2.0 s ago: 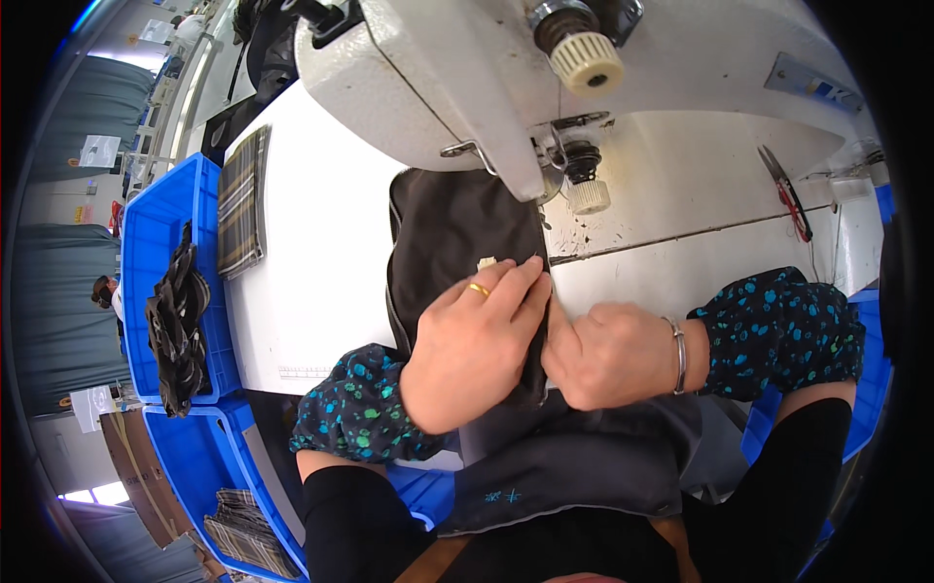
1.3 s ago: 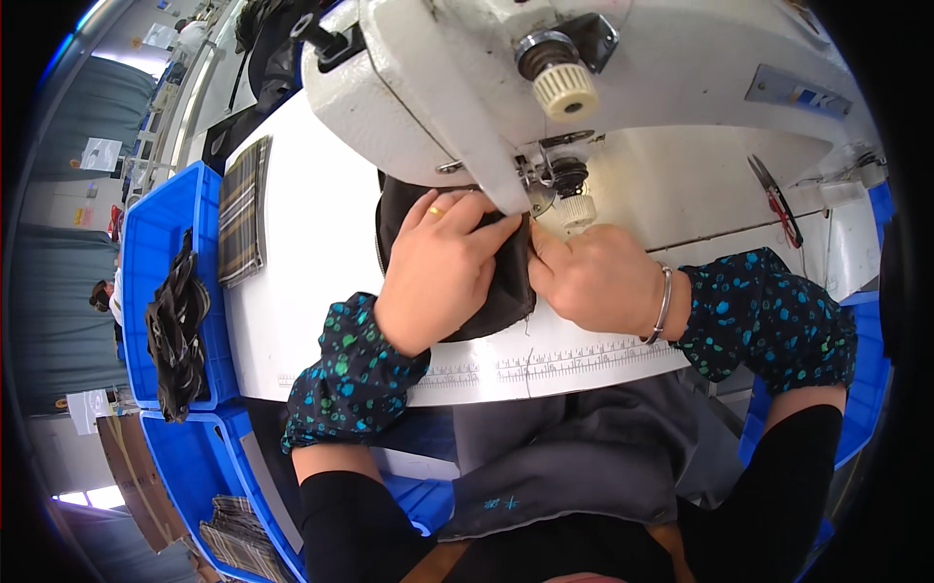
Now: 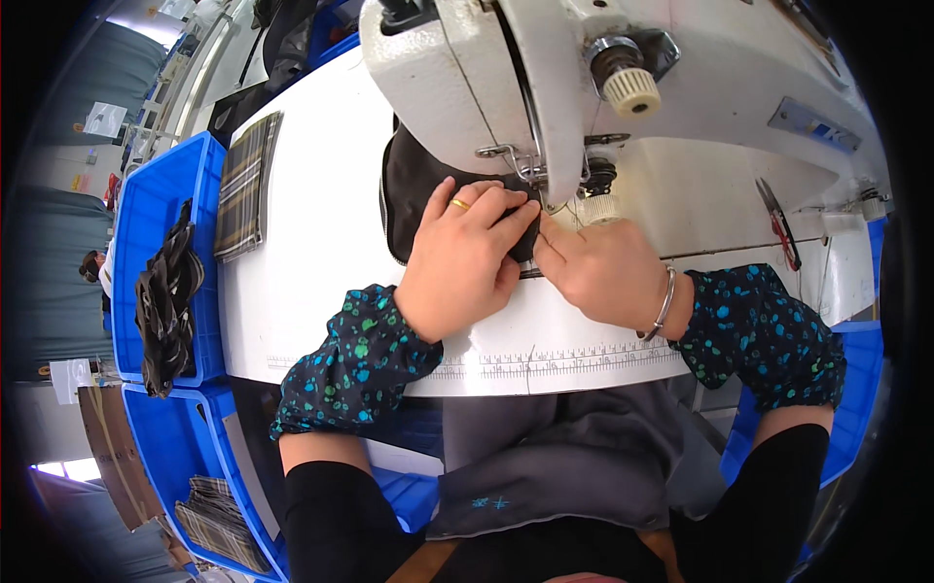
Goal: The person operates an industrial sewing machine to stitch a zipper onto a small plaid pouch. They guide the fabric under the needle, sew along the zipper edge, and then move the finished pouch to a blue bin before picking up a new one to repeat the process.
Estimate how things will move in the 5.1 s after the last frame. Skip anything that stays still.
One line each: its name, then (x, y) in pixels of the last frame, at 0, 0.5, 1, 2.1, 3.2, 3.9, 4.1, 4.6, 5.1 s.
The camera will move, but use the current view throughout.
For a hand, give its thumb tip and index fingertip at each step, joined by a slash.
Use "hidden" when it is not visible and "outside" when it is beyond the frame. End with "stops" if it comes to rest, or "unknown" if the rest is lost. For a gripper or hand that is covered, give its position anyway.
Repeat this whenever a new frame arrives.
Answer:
dark brown zippered pouch: (435, 182) (434, 180) (439, 177) (434, 173) (526, 327) (810, 392) (819, 368) hidden hidden
plaid fabric panel: (247, 185) (247, 185) (247, 185) (247, 185) (247, 185) (247, 185) (247, 185) (244, 186) (327, 223)
left hand: (500, 258)/(529, 208) (500, 256)/(511, 221) (499, 252)/(512, 227) (502, 239)/(520, 214) (603, 423)/(633, 401) (515, 340)/(523, 329) (504, 357)/(507, 334) (250, 217)/(250, 210) (371, 234)/(375, 241)
right hand: (556, 266)/(558, 253) (538, 240)/(537, 222) (560, 259)/(556, 249) (565, 246)/(560, 240) (551, 322)/(546, 289) (801, 405)/(829, 370) (778, 394)/(812, 353) (810, 332)/(810, 322) (750, 345)/(747, 336)

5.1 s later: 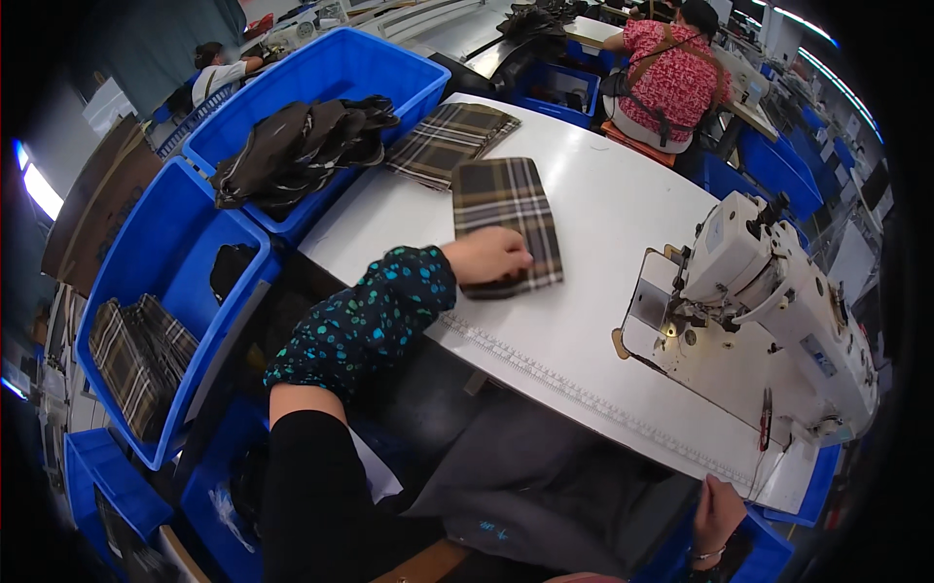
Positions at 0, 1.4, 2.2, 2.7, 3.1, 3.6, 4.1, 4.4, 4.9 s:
plaid fabric panel: (505, 224) (571, 310) (570, 311) (570, 311) (570, 311) (570, 311) (589, 306) (592, 309) (545, 383)
dark fabric piece with zipper: hidden (207, 137) (592, 421) (586, 423) (573, 426) (563, 387) (552, 328) (559, 327) (573, 327)
left hand: (530, 260)/(520, 266) (143, 100)/(153, 94) (594, 385)/(601, 372) (573, 389)/(588, 386) (527, 377)/(545, 328) (525, 327)/(534, 309) (574, 352)/(590, 303) (605, 348)/(595, 320) (627, 334)/(627, 310)
right hand: (708, 488)/(710, 480) (620, 385)/(618, 357) (614, 409)/(634, 382) (604, 411)/(621, 394) (643, 434)/(660, 419) (645, 417)/(652, 412) (609, 383)/(608, 357) (597, 383)/(608, 359) (616, 400)/(620, 389)

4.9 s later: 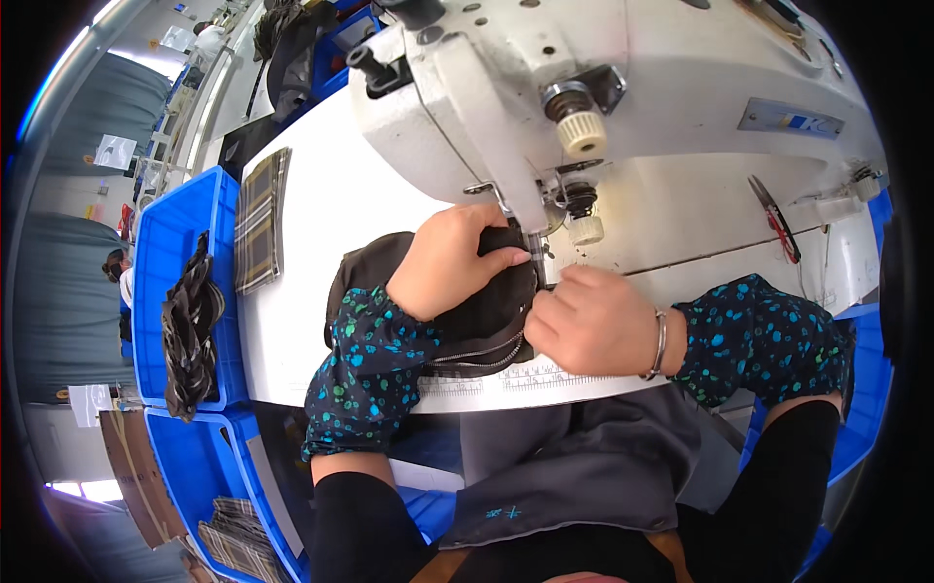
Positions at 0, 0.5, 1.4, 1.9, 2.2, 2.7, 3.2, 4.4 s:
dark fabric piece with zipper: (445, 306) (444, 303) (449, 300) (451, 295) (453, 287) (432, 261) (427, 247) (422, 248)
left hand: (517, 256)/(499, 230) (503, 233)/(495, 219) (513, 221)/(491, 205) (512, 212)/(506, 195) (514, 205)/(508, 186) (530, 305)/(514, 278) (510, 289)/(519, 270) (520, 263)/(536, 243)
right hand: (555, 336)/(551, 322) (545, 315)/(535, 292) (553, 307)/(548, 285) (556, 298)/(549, 275) (558, 293)/(551, 269) (556, 268)/(560, 263) (553, 322)/(542, 302) (560, 311)/(553, 285)

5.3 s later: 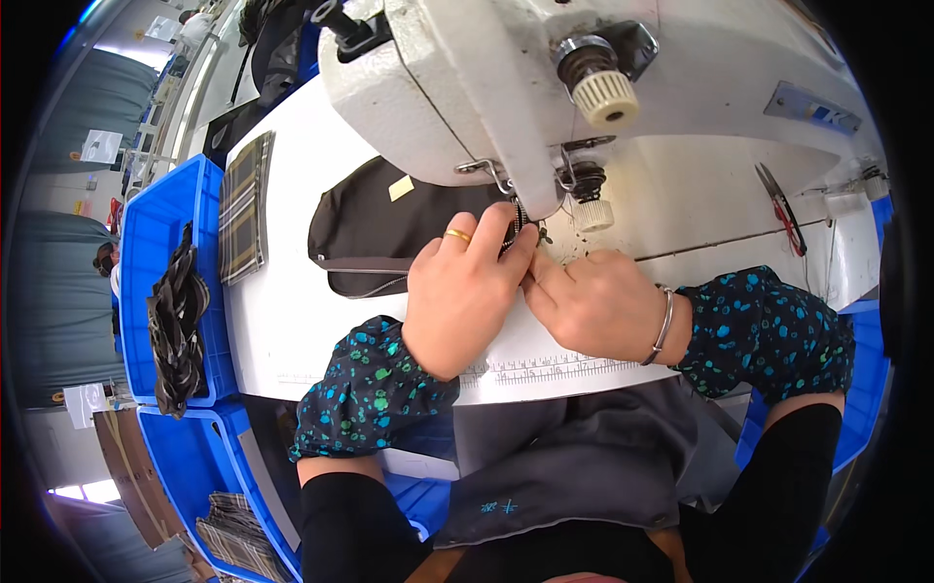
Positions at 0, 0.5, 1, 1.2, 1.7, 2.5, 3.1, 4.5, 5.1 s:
dark fabric piece with zipper: (412, 226) (411, 225) (403, 254) (398, 257) (404, 258) (449, 302) (461, 304) (452, 289) (456, 290)
left hand: (499, 268)/(531, 232) (507, 256)/(528, 219) (509, 243)/(520, 214) (502, 233)/(511, 209) (498, 238)/(508, 223) (511, 238)/(516, 212) (526, 238)/(526, 222) (502, 326)/(516, 291) (512, 329)/(529, 295)
right hand: (551, 298)/(544, 278) (545, 283)/(546, 267) (550, 260)/(542, 240) (545, 268)/(537, 251) (545, 273)/(529, 254) (544, 294)/(531, 270) (555, 297)/(558, 285) (565, 373)/(567, 358) (563, 369)/(561, 345)

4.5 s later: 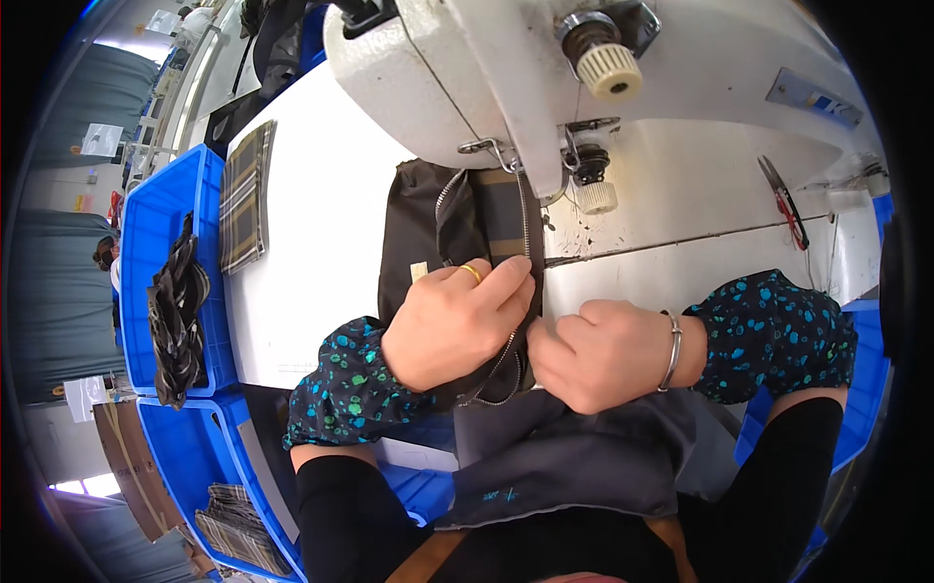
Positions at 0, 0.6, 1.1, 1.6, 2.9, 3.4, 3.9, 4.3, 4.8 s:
plaid fabric panel: (501, 233) (502, 235) hidden hidden (477, 221) (484, 222) (484, 203) hidden hidden
dark fabric piece with zipper: (452, 277) (456, 278) (460, 261) (469, 264) (402, 213) (420, 239) (417, 222) (405, 183) (415, 173)
left hand: (502, 314)/(517, 279) (513, 317)/(530, 283) (507, 235)/(524, 213) (487, 242)/(478, 233) (491, 274)/(502, 256) (517, 318)/(535, 286) (512, 289)/(540, 265) (509, 229)/(527, 203) (499, 237)/(517, 202)
right hand: (566, 363)/(568, 348) (563, 359)/(562, 335) (556, 277)/(557, 264) (547, 250)/(534, 225) (580, 281)/(575, 263) (569, 345)/(561, 308) (565, 327)/(559, 296) (556, 263)/(539, 234) (559, 268)/(541, 240)

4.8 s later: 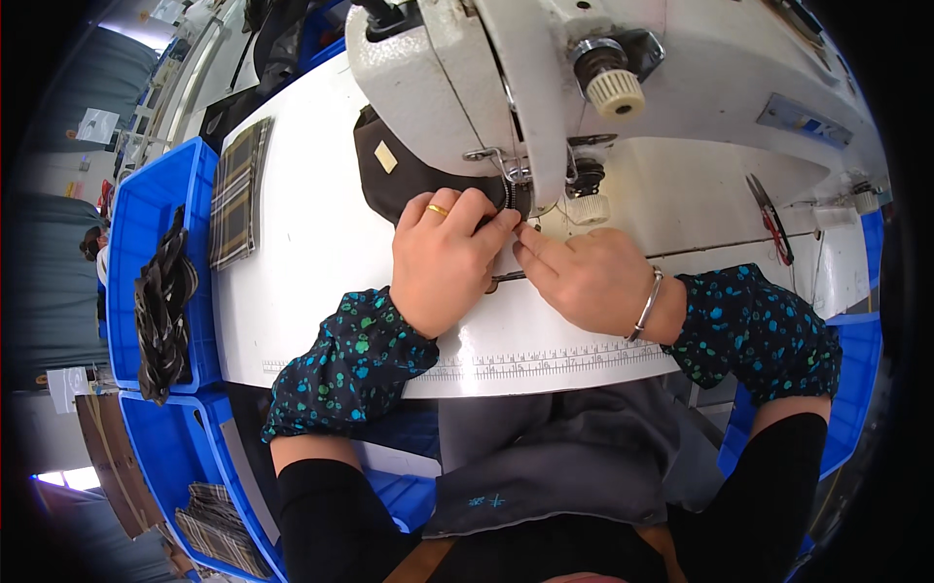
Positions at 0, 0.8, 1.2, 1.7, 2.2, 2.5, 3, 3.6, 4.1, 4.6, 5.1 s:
plaid fabric panel: hidden hidden hidden (366, 157) (369, 159) (368, 181) (376, 201) (369, 209) (366, 203) (365, 201) (365, 187)
dark fabric piece with zipper: (412, 178) (413, 178) (413, 178) (400, 216) (398, 219) (399, 239) (411, 243) (414, 245) (411, 237) (409, 237) (405, 223)
left hand: (491, 245)/(509, 211) (492, 246)/(513, 214) (488, 252)/(512, 213) (505, 235)/(511, 204) (490, 247)/(512, 206) (501, 256)/(516, 207) (499, 254)/(513, 220) (498, 267)/(520, 228) (509, 251)/(519, 209) (512, 244)/(522, 204) (483, 256)/(499, 217)
right hand: (548, 277)/(531, 249) (547, 278)/(530, 250) (545, 275)/(528, 250) (546, 253)/(550, 247) (543, 271)/(523, 255) (547, 270)/(531, 254) (534, 294)/(519, 273) (543, 304)/(544, 282) (543, 287)/(542, 266) (545, 278)/(540, 256) (545, 269)/(543, 250)

